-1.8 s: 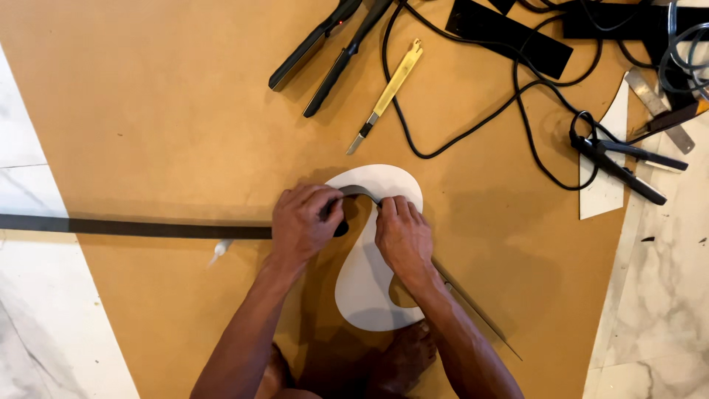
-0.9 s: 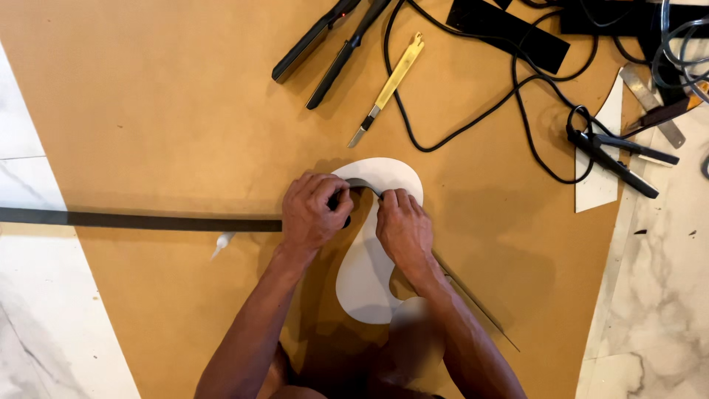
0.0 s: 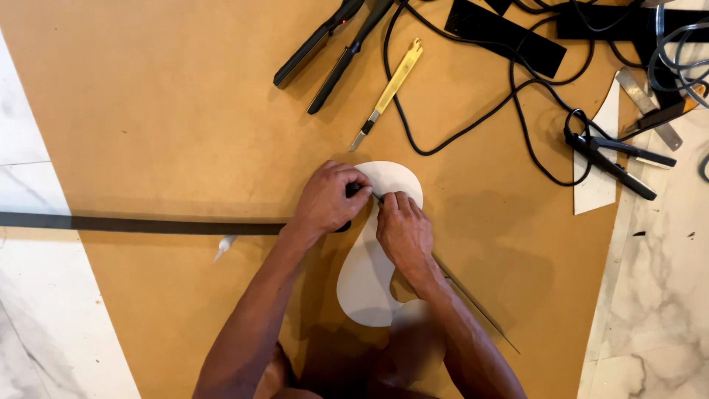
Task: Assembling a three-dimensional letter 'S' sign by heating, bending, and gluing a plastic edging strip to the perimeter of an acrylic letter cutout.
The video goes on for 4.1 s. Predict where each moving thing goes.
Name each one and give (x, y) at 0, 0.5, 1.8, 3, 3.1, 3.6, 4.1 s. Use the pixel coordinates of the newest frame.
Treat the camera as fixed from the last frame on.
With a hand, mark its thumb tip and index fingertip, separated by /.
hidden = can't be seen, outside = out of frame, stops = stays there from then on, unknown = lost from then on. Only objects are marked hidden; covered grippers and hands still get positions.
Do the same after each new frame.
small white glue bottle: (225, 244) (225, 244) (236, 267) (315, 174) (317, 176) (319, 167) (323, 163)
left hand: (367, 192)/(366, 188) (326, 229)/(324, 215) (250, 251)/(233, 249) (307, 182)/(308, 169) (307, 179)/(308, 168) (296, 165)/(311, 159) (307, 155)/(318, 157)

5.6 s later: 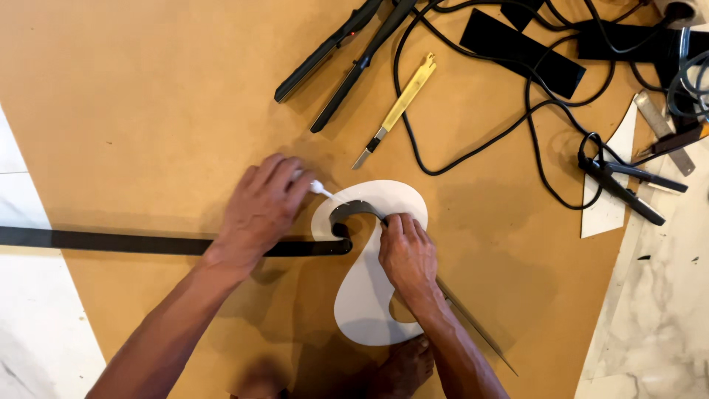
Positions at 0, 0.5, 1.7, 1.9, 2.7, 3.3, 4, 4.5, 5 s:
white acrylic letter S cutout: (370, 267) (370, 267) (374, 271) (378, 268) (381, 265) (389, 265) stops
long black plastic edging strip: (343, 246) (343, 244) (347, 239) (350, 242) (352, 243) (355, 247) (357, 249) (378, 214) (358, 250)
small white glue bottle: (315, 186) (271, 186) stops
left hand: (301, 183)/(305, 183) (275, 192)/(273, 180) (353, 326)/(351, 287) (358, 330)/(363, 290) (376, 339)/(375, 283) (394, 336)/(385, 281) (400, 331)/(387, 278) (367, 236)/(371, 220) (366, 212)/(372, 209)

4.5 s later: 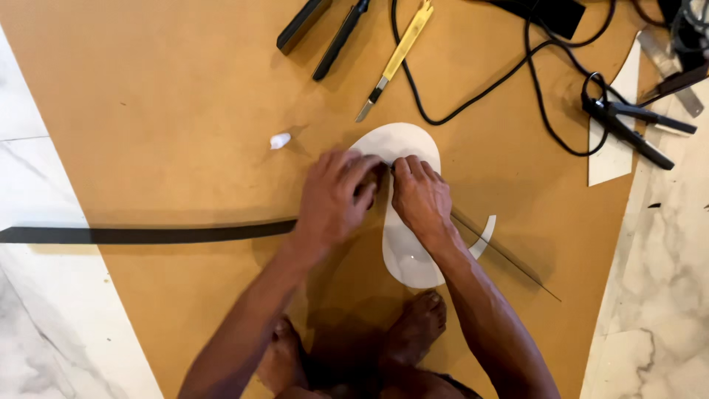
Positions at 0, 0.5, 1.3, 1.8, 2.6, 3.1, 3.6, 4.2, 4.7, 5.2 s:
long black plastic edging strip: (383, 167) (365, 202) (365, 203) (365, 204) (365, 205) (366, 206) (363, 204) (358, 218) stops
large black hair straightener: (327, 27) (327, 27) (327, 27) (327, 27) (327, 27) (327, 27) (327, 27) (327, 27) (327, 27) (346, 3)
left hand: (374, 182)/(376, 164) (371, 163)/(377, 159) (377, 163)/(382, 162) (374, 168)/(377, 159) (338, 219)/(334, 203) (307, 247)/(315, 225) (285, 243)/(292, 234) (309, 238)/(301, 234) (337, 228)/(337, 175) (335, 228)/(330, 175)
right hand: (397, 173)/(399, 175) (398, 172)/(399, 175) (399, 173)/(401, 177) (399, 172)/(400, 175) (399, 174)/(402, 178) (396, 176)/(402, 178) (395, 176)/(399, 177) (388, 189)/(390, 179) (402, 188)/(404, 180) outside

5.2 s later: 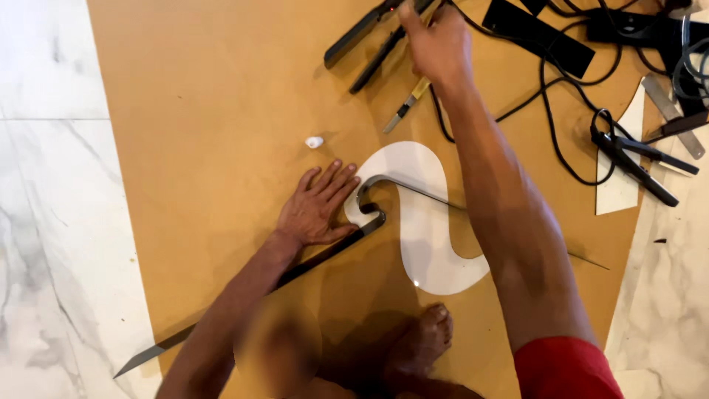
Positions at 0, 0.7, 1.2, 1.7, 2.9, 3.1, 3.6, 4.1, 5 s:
large black hair straightener: (390, 28) (500, 141) (468, 215) (437, 205) (421, 201) (420, 199) (428, 200) (439, 204) (437, 211)
yellow utility knife: (415, 94) (415, 94) (415, 94) (415, 94) (452, 148) (441, 127) (403, 63) (391, 65) (391, 65)
left hand: (358, 227)/(357, 177) (354, 217)/(355, 174) (358, 215)/(359, 177) (356, 214)/(357, 176) (447, 127)/(453, 130) (449, 118)/(439, 120) (429, 89)/(439, 72) (357, 191)/(358, 180) (369, 181)/(369, 175)
right hand: (403, 9)/(417, 23) (457, 171)/(501, 103) (425, 233)/(466, 197) (402, 211)/(429, 184) (417, 212)/(428, 176) (421, 214)/(429, 177) (413, 212)/(425, 185) (404, 205)/(423, 181) (401, 207)/(425, 183)

